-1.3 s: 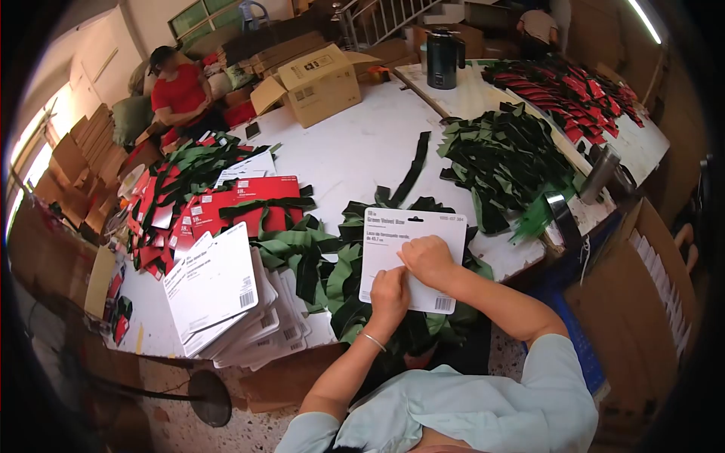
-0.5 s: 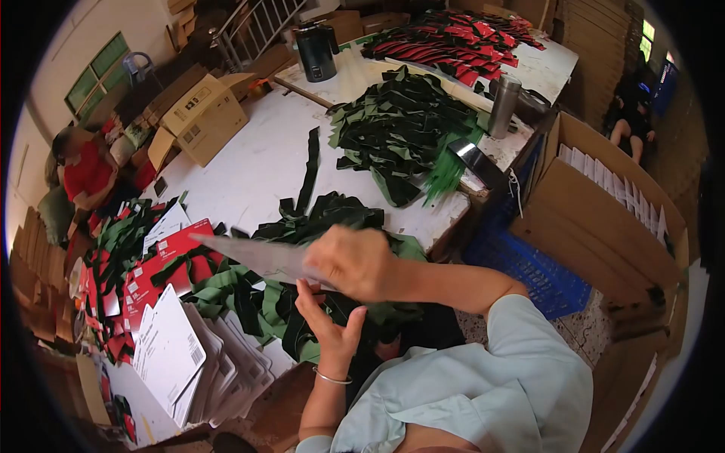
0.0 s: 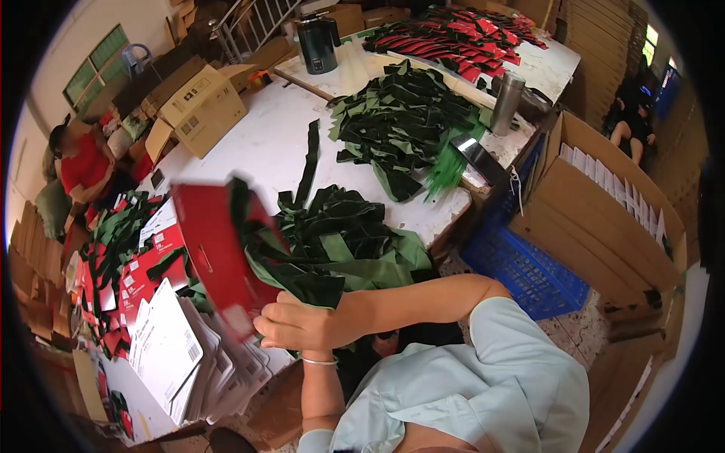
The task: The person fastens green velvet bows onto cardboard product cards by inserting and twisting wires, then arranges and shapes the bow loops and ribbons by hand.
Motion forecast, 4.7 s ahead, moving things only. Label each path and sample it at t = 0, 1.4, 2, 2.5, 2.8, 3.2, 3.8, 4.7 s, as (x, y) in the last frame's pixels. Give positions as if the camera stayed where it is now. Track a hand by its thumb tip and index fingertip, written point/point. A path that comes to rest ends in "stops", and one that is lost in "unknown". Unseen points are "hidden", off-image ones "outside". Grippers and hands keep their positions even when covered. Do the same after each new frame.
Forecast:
red product card with green velvet bow attached: (223, 255) (191, 212) (181, 238) (198, 223) stops
left hand: (307, 277)/(305, 270) (211, 234)/(198, 229) (185, 252)/(183, 250) (201, 257)/(202, 257) (212, 221)/(202, 216) (199, 248)/(187, 243) (211, 181)/(194, 173) unknown
right hand: (275, 330)/(271, 321) (327, 279)/(318, 272) (332, 287)/(326, 279) (335, 284)/(329, 278) (334, 284)/(330, 279) (340, 282)/(338, 279) (336, 257)/(333, 247) (376, 301)/(340, 79)

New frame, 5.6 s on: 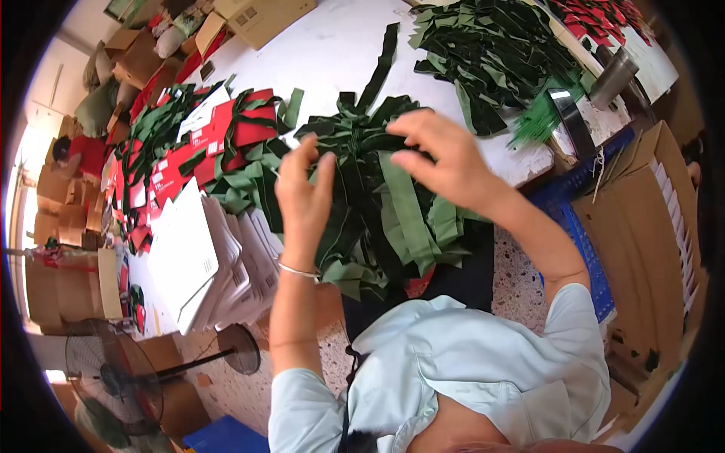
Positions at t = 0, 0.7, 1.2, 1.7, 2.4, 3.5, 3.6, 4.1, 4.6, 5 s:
green velvet bow: (356, 142) (354, 148) (370, 138) (370, 143) (362, 146) (361, 142) (362, 142) (364, 149) (369, 146) (367, 142)
thin green wire: hidden hidden hidden hidden hidden hidden hidden hidden (514, 149) (456, 148)
left hand: (329, 158)/(311, 139) (325, 164)/(329, 162) (355, 152)/(352, 136) (356, 151)/(353, 139) (363, 197)/(334, 168) (333, 296)/(339, 282) (319, 284)/(320, 273) (368, 157)/(368, 142) (368, 159)/(367, 145) (366, 160)/(357, 142)
right hand: (403, 158)/(393, 129) (386, 151)/(379, 134) (406, 148)/(400, 141) (388, 159)/(387, 168) (378, 155)/(376, 142) (377, 157)/(382, 150) (376, 157)/(381, 150) (483, 174)/(483, 166) (511, 171)/(508, 162) (349, 238)/(330, 231)

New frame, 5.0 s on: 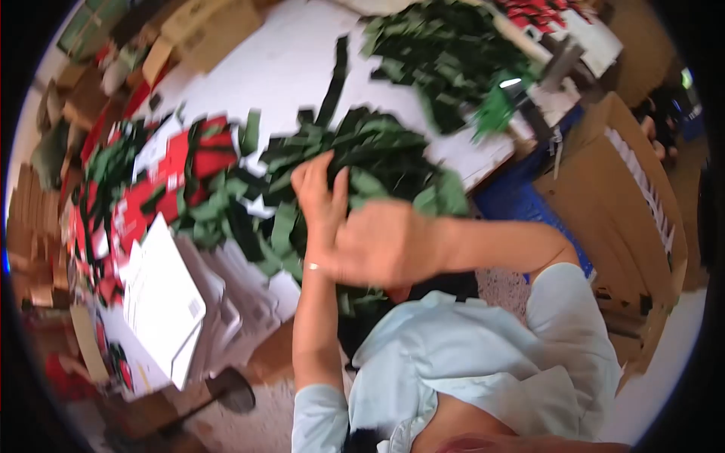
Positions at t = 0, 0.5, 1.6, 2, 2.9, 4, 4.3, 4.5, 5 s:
thin green wire: (427, 148) (349, 162) (342, 142) (340, 151) hidden hidden hidden hidden hidden
left hand: (340, 172)/(330, 155) (333, 175)/(328, 158) (338, 175)/(334, 160) (338, 178)/(334, 162) (342, 178)/(334, 164) (282, 168)/(284, 171) (314, 165)/(321, 161) (270, 157)/(282, 156) (333, 161)/(331, 163)
right hand: (350, 251)/(331, 246) (366, 161)/(361, 155) (360, 152)/(361, 149) (352, 157)/(353, 155) (353, 155)/(354, 153) (358, 157)/(357, 154) (359, 157)/(359, 154) (359, 158)/(359, 154) (367, 162)/(361, 157)

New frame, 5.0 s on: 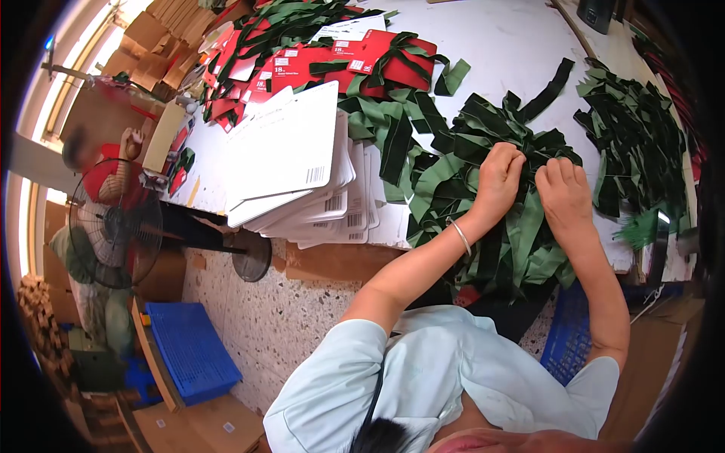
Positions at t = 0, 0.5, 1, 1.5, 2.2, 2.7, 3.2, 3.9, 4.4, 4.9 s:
left hand: (521, 158)/(518, 159) (518, 158)/(515, 160) (516, 158)/(517, 162) (515, 160)/(518, 161) (517, 160)/(515, 161) (521, 163)/(519, 160) (524, 164)/(524, 164) (531, 161)/(529, 162) (522, 159)/(516, 161) (532, 181)/(543, 171)
right hand: (547, 183)/(546, 175) (535, 165)/(538, 159) (530, 168)/(533, 166) (531, 169)/(533, 165) (536, 167)/(539, 169) (535, 167)/(533, 164) (537, 164)/(532, 159) (545, 151)/(538, 143) (562, 174)/(550, 174) (536, 146)/(529, 141)

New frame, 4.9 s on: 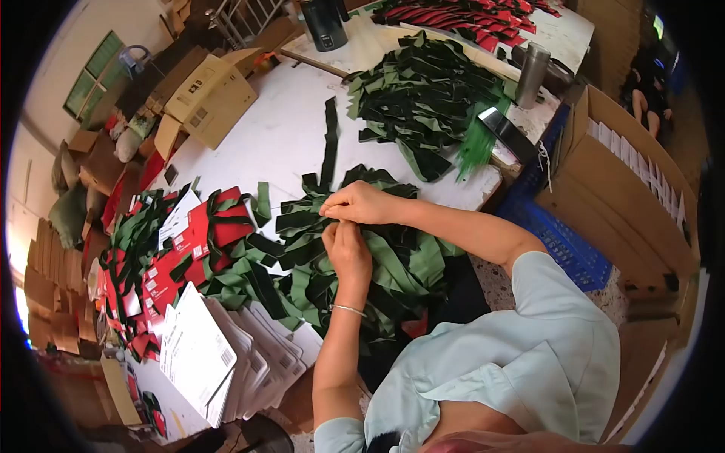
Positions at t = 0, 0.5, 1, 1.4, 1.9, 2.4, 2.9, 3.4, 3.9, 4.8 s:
red product card with white back: (196, 345) (196, 345) (203, 348) (166, 344) (252, 266) (245, 264) (275, 246) (358, 234) (342, 233) (351, 231)
green velvet bow: (335, 221) (337, 223) (323, 246) (323, 246) (323, 246) (323, 246) (323, 246) hidden hidden hidden
thin green wire: hidden (324, 205) (329, 215) (309, 230) (285, 239) (284, 248) (292, 240) (336, 226) (320, 227) (332, 218)
left hand: (355, 229)/(353, 216) (354, 241)/(345, 226) (236, 373)/(223, 368) (213, 393)/(190, 394) (261, 293)/(247, 285) (253, 295)/(247, 286) (291, 280)/(277, 273) (361, 275)/(363, 249) (363, 281)/(351, 251) (345, 236)/(342, 236)
right hand: (328, 211)/(323, 211) (318, 203)/(316, 207) (331, 210)/(326, 212) (328, 225)/(324, 227) (306, 235)/(308, 237) (302, 243)/(303, 241) (302, 241)/(301, 237) (377, 227)/(367, 208) (326, 232)/(339, 233) (338, 230)/(341, 227)

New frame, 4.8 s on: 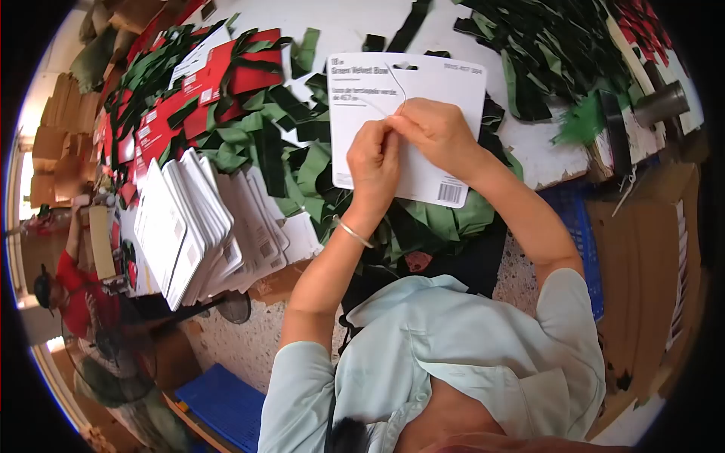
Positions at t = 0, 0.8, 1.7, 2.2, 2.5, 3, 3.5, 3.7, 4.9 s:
red product card with white back: (406, 128) (406, 131) (402, 131) (401, 131) (404, 134) (405, 133) (402, 129) (403, 135) (301, 118)
thin green wire: (391, 104) (398, 154) (368, 139) (394, 128) (396, 144) (401, 141) (404, 129) (403, 133) hidden
left hand: (396, 133)/(393, 132) (395, 136)/(397, 145) (400, 155)/(401, 148) (383, 141)/(387, 124) (395, 158)/(398, 152) (395, 155)/(395, 151) (404, 170)/(399, 147) (419, 196)/(396, 158) (267, 177)/(264, 157)
right hand: (394, 123)/(399, 122) (406, 181)/(396, 175) (409, 148)/(389, 138) (416, 150)/(411, 143) (403, 139)/(415, 136) (413, 133)/(418, 125) (416, 95)/(431, 84) (462, 70)/(474, 52) (380, 52)/(376, 33)

